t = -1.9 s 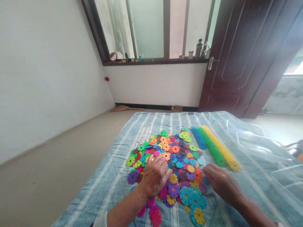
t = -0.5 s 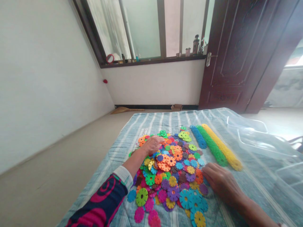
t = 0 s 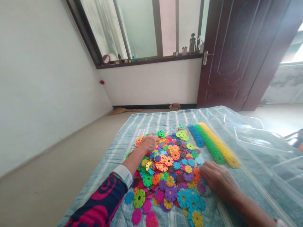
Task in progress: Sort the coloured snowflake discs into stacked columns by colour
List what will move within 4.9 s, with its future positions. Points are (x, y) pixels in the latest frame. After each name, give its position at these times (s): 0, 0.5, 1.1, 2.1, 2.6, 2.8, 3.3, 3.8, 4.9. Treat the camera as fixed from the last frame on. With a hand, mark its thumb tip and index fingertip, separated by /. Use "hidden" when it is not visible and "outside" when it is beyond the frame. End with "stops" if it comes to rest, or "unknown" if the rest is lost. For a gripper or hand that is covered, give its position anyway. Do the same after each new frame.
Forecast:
left hand: (155, 143)/(158, 144) (167, 146)/(167, 146) (160, 158)/(158, 156) (145, 157)/(149, 159) (148, 153)/(155, 150) (150, 154)/(156, 148) (150, 154)/(154, 151) (149, 146)/(148, 146) (195, 170)/(196, 174)
right hand: (202, 171)/(204, 177) (202, 171)/(204, 178) (202, 171)/(204, 178) (203, 173)/(206, 180) (203, 173)/(205, 180) (202, 172)/(205, 180) (203, 172)/(206, 179) (203, 172)/(205, 179) (231, 157)/(231, 164)

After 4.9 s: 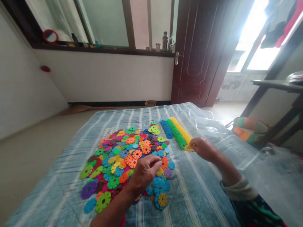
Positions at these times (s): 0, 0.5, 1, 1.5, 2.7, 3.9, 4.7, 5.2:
yellow snowflake disc: (188, 148) (195, 148) (195, 150) (196, 151) (195, 149) stops
green snowflake disc: hidden hidden hidden hidden hidden (164, 139) (186, 145) (186, 147)
left hand: (162, 162)/(163, 166) (163, 165)/(164, 171) (164, 169)/(164, 176) (163, 170)/(163, 178) (128, 146)/(132, 144) (159, 143)/(158, 144) (180, 146)/(180, 147) (181, 149)/(179, 147)
right hand: (192, 146)/(191, 151) (199, 146)/(196, 148) (196, 151)/(195, 145) (197, 150)/(195, 144) (173, 159)/(172, 162) (181, 161)/(178, 165) (186, 162)/(183, 164) (186, 163)/(183, 165)

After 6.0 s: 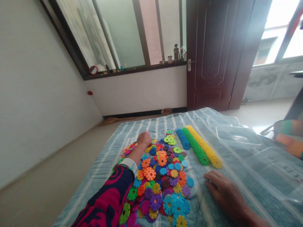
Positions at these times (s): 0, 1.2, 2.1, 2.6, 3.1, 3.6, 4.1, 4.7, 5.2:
blue snowflake disc: (153, 151) (153, 151) (153, 151) (153, 151) (153, 149) (153, 149) (152, 149) (179, 144) (187, 144)
left hand: (149, 138)/(151, 139) (198, 157)/(200, 157) (205, 161)/(204, 159) (170, 147)/(172, 149) (153, 153)/(155, 149) (153, 152)/(152, 151) (151, 153)/(150, 152) (176, 143)/(177, 143) (183, 142)/(186, 141)

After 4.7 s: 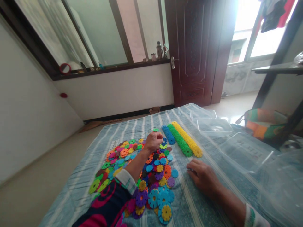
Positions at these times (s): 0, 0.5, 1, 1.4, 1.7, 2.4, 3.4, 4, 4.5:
blue snowflake disc: (164, 142) (172, 141) stops
pile of multicoloured snowflake discs: (136, 173) (136, 173) (136, 173) (136, 173) (136, 173) (136, 173) (134, 180) (135, 183) (138, 178)
left hand: (161, 141)/(163, 140) (169, 139)/(172, 138) (172, 144)/(169, 140) (172, 143)/(169, 140) (171, 143)/(169, 139) (169, 147)/(168, 146) (151, 168)/(155, 166) (102, 169)/(106, 166) (101, 171)/(104, 169)
right hand: (190, 170)/(188, 174) (190, 169)/(189, 174) (190, 170)/(188, 174) (190, 170)/(189, 174) (190, 170)/(188, 174) (190, 171)/(189, 174) (191, 171)/(190, 173) (174, 171)/(172, 172) (149, 145)/(153, 135)

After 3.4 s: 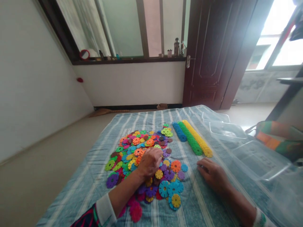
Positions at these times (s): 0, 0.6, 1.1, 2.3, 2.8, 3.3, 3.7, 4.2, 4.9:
green snowflake disc: (166, 125) (166, 125) (166, 125) (166, 125) (160, 128) (169, 129) (196, 148) (195, 148) (193, 149)
pile of multicoloured snowflake discs: (146, 165) (145, 168) (146, 165) (139, 161) stops
left hand: (161, 158)/(164, 157) (118, 150)/(119, 148) (115, 152)/(116, 151) (119, 153)/(119, 153) stops
right hand: (200, 167)/(197, 169) (183, 163)/(181, 165) (159, 136)/(163, 128) (146, 140)/(150, 139) (160, 131)/(158, 130) (169, 131)/(167, 130) (198, 150)/(194, 148) unknown

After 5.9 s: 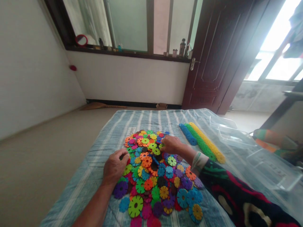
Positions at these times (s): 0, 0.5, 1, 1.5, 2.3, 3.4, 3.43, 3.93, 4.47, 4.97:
lime snowflake disc: (162, 146) (166, 145) (175, 126) (172, 124) hidden (174, 126) stops
lime snowflake disc: (153, 136) (153, 136) (153, 136) (153, 136) (153, 136) (153, 137) (153, 137) (161, 129) (176, 126) (174, 126)
right hand: (162, 149)/(164, 147) (167, 144)/(166, 143) (172, 123)/(174, 121) (173, 127)/(170, 124) (170, 131)/(165, 128) (157, 135)/(153, 136) (157, 136)/(153, 136) (164, 127)/(162, 128) (175, 122)/(176, 122) (175, 128)/(170, 126)

